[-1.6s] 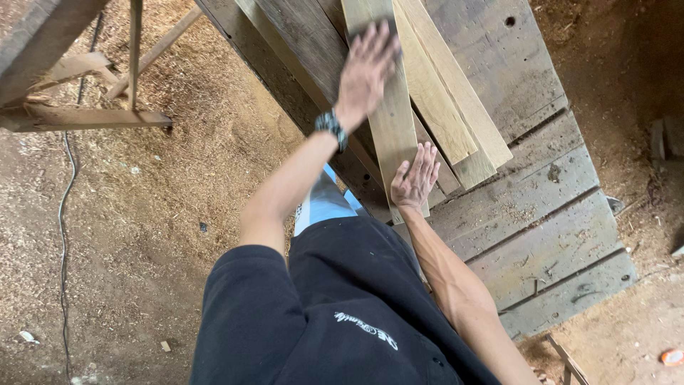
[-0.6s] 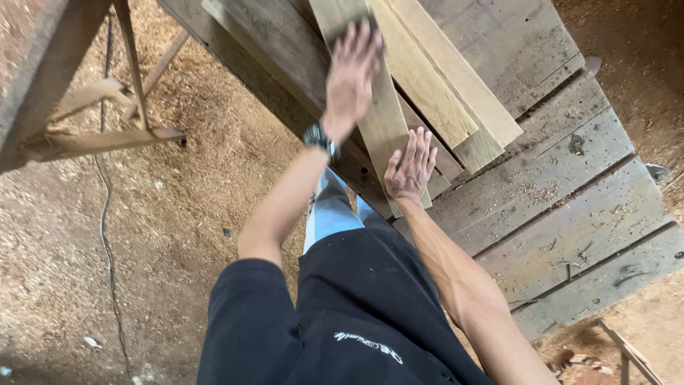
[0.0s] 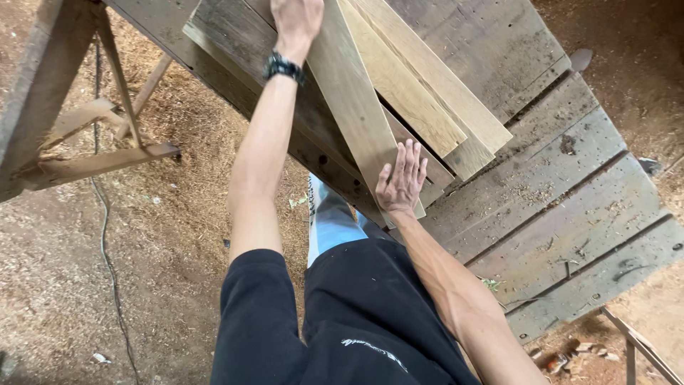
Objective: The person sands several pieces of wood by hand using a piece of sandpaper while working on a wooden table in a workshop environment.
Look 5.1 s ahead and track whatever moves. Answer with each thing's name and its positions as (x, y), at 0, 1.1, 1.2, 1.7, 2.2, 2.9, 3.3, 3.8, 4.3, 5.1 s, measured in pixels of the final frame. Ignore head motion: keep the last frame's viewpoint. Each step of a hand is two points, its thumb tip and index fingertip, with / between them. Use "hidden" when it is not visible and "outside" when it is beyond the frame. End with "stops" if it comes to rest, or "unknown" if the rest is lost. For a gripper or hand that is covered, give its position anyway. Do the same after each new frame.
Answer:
dark sandpaper piece: hidden (318, 18) (351, 75) (326, 42) (358, 115) outside (341, 86) (323, 31) (350, 86) (351, 107)
pale wooden plank: (351, 96) (356, 103) (354, 100) (351, 97) (354, 101) (354, 93) (368, 109) (367, 113) (363, 107) (363, 121)
left hand: outside/(318, 2) (320, 27)/(330, 5) (365, 101)/(366, 72) (341, 68)/(340, 41) (371, 135)/(375, 111) outside (354, 109)/(357, 83) (344, 54)/(346, 26) (374, 107)/(373, 82) (369, 123)/(362, 100)
right hand: (388, 166)/(403, 143) (391, 167)/(406, 144) (390, 166)/(405, 143) (386, 167)/(403, 143) (388, 165)/(403, 141) (391, 167)/(406, 143) (393, 165)/(408, 143) (390, 163)/(405, 139) (378, 161)/(402, 132) (370, 190)/(407, 159)

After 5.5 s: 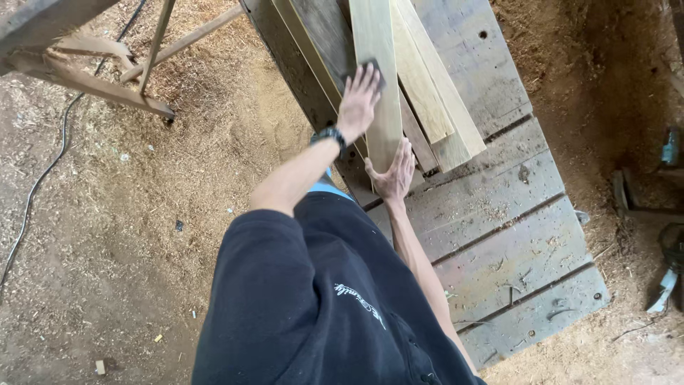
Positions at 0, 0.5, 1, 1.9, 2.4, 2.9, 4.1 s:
dark sandpaper piece: (366, 75) (357, 13) (367, 77) (366, 55) (375, 80) (368, 57) (372, 77)
pale wooden plank: (379, 80) (383, 70) (386, 73) (384, 74) (382, 77) (383, 96) (379, 94)
left hand: (376, 93)/(376, 71) (370, 45)/(374, 23) (370, 98)/(381, 78) (360, 64)/(377, 53) (378, 97)/(387, 86) (372, 81)/(376, 66) (365, 91)/(381, 85)
right hand: (367, 160)/(407, 139) (372, 165)/(409, 140) (373, 168)/(409, 143) (373, 169)/(408, 144) (371, 165)/(404, 141) (368, 163)/(405, 140) (364, 179)/(410, 157)

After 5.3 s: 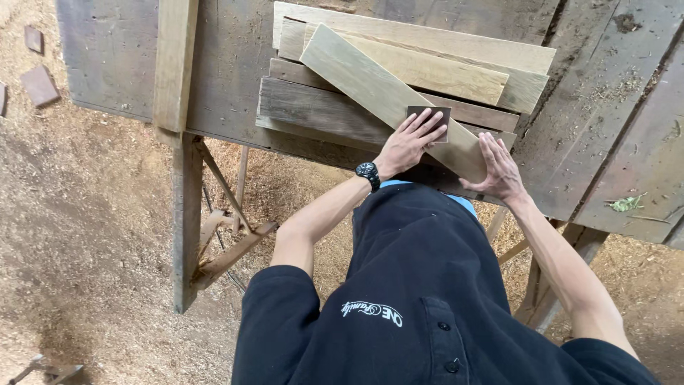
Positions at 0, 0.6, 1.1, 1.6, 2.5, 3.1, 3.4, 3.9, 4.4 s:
dark sandpaper piece: (429, 122) (397, 84) (302, 53) (324, 174) (380, 132) (389, 90) (315, 68) (384, 101) (404, 119)
pale wooden plank: (398, 104) (397, 103) (390, 102) (411, 116) (403, 120) (400, 102) (397, 103) (398, 108) (395, 110)
left hand: (423, 137)/(443, 120) (402, 107)/(419, 90) (321, 58)/(316, 42) (315, 184)/(310, 172) (387, 149)/(381, 128) (392, 105)/(407, 88) (339, 72)/(328, 54) (393, 116)/(396, 110) (422, 129)/(423, 110)
right hand: (461, 184)/(485, 137) (459, 184)/(483, 137) (456, 178)/(478, 133) (457, 174)/(435, 149) (461, 189)/(455, 143) (467, 164)/(484, 125) (464, 173)/(484, 132) (457, 177)/(472, 141) (453, 177)/(471, 141)

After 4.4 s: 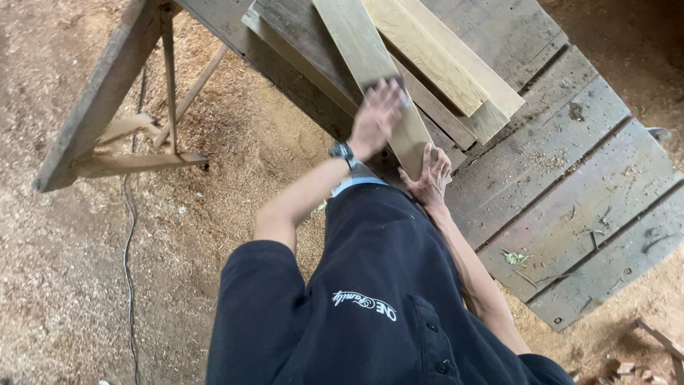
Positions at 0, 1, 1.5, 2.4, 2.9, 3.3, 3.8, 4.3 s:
dark sandpaper piece: (385, 92) (372, 62) (380, 63) (386, 90) (346, 37) (368, 80) (377, 84) outside
left hand: (396, 110)/(404, 93) (382, 81)/(388, 60) (390, 80)/(394, 61) (387, 107)/(398, 93) (361, 43)/(357, 21) (378, 96)/(381, 77) (389, 101)/(391, 81) (350, 15)/outside

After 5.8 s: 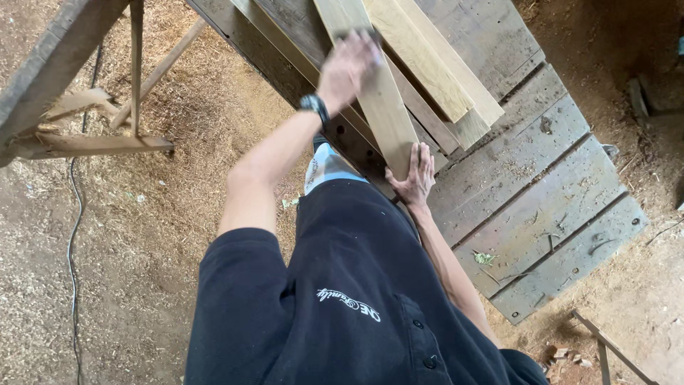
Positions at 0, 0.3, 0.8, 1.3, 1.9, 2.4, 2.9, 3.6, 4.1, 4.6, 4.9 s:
dark sandpaper piece: (359, 46) (367, 69) (364, 70) (391, 139) (368, 43) outside (388, 109) (368, 80) outside (350, 47) outside
left hand: (367, 66)/(374, 54) (376, 84)/(380, 69) (373, 91)/(380, 73) (394, 157)/(403, 136) (375, 61)/(381, 38) (353, 10)/outside (390, 128)/(398, 108) (380, 98)/(380, 79) outside (366, 58)/(363, 40) outside

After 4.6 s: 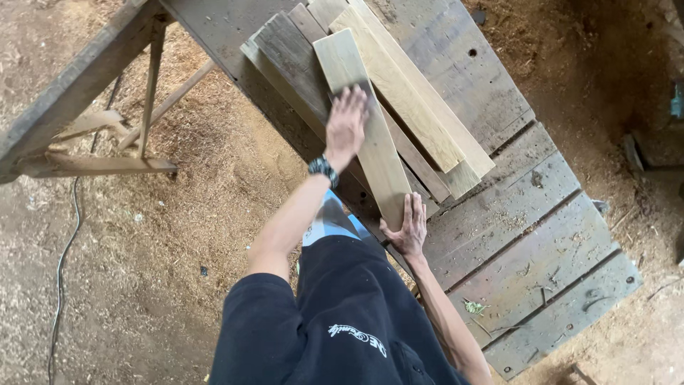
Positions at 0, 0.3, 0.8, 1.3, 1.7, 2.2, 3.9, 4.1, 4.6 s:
dark sandpaper piece: (351, 99) (335, 24) (336, 39) (343, 58) (354, 83) (345, 63) (313, 55) (333, 106) (323, 91)
pale wooden plank: (370, 128) (364, 124) (366, 128) (372, 136) (370, 131) (368, 133) (362, 143) (361, 145) (358, 140)
left hand: (365, 110)/(363, 94) (348, 41)/(351, 20) (350, 46)/(345, 30) (355, 69)/(354, 54) (367, 94)/(362, 77) (360, 76)/(354, 59) (327, 75)/(322, 54) (341, 126)/(342, 105) (334, 108)/(334, 87)

